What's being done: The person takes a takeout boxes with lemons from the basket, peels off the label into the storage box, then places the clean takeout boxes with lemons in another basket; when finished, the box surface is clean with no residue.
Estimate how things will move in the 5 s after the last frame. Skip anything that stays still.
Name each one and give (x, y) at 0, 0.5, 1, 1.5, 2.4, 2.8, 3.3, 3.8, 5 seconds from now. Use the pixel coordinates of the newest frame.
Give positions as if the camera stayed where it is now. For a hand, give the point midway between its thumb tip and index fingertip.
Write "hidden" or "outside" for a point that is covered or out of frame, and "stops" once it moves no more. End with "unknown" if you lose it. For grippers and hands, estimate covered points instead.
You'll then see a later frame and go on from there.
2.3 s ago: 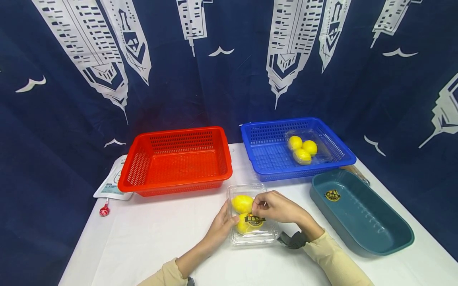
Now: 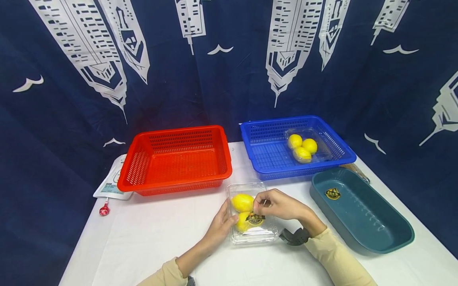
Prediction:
round black and gold label: (255, 218) (255, 218) (256, 218) (257, 217) (258, 216) (258, 215) (258, 215) (259, 215) (295, 210)
right hand: (261, 212) (262, 212) (262, 211) (263, 211) (265, 208) (265, 209) (265, 207) (265, 207) (302, 210)

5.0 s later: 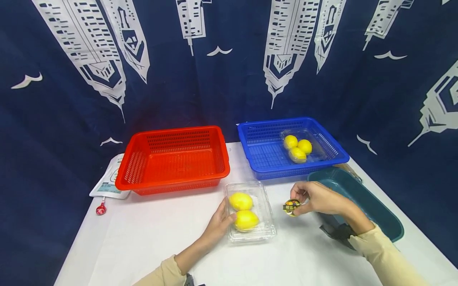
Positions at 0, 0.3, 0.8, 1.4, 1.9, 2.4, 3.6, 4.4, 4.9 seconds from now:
round black and gold label: (291, 207) (316, 203) (339, 208) stops
right hand: (298, 207) (323, 202) (346, 209) (346, 209) (346, 209) (345, 209) (331, 191) (280, 197) (271, 202)

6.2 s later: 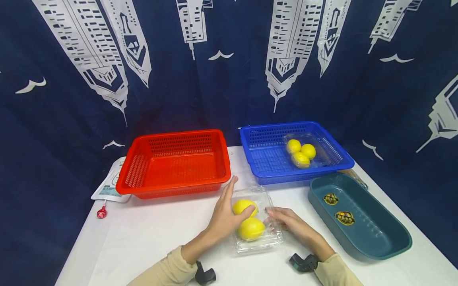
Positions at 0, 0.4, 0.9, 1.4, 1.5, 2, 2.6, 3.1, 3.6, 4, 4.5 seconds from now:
clear plastic box with two lemons: (255, 219) (255, 220) (256, 221) (256, 221) (256, 221) (256, 221) (262, 222) (277, 223) (285, 197) (286, 173) (280, 153)
left hand: (249, 189) (262, 165) (263, 156) (264, 160) (264, 160) unknown
right hand: (273, 211) (273, 210) (274, 211) (274, 211) (274, 211) (273, 212) (280, 214) (296, 210) (303, 186) (302, 164) (298, 144)

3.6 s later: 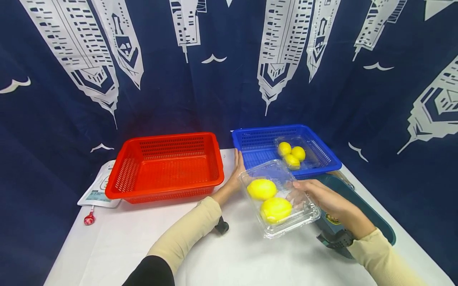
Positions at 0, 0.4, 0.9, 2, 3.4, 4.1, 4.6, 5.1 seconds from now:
clear plastic box with two lemons: (278, 198) (279, 174) (272, 155) (262, 151) (261, 156) stops
right hand: (295, 187) (294, 166) (290, 146) (277, 140) (274, 150) (278, 150) (278, 153) (276, 156)

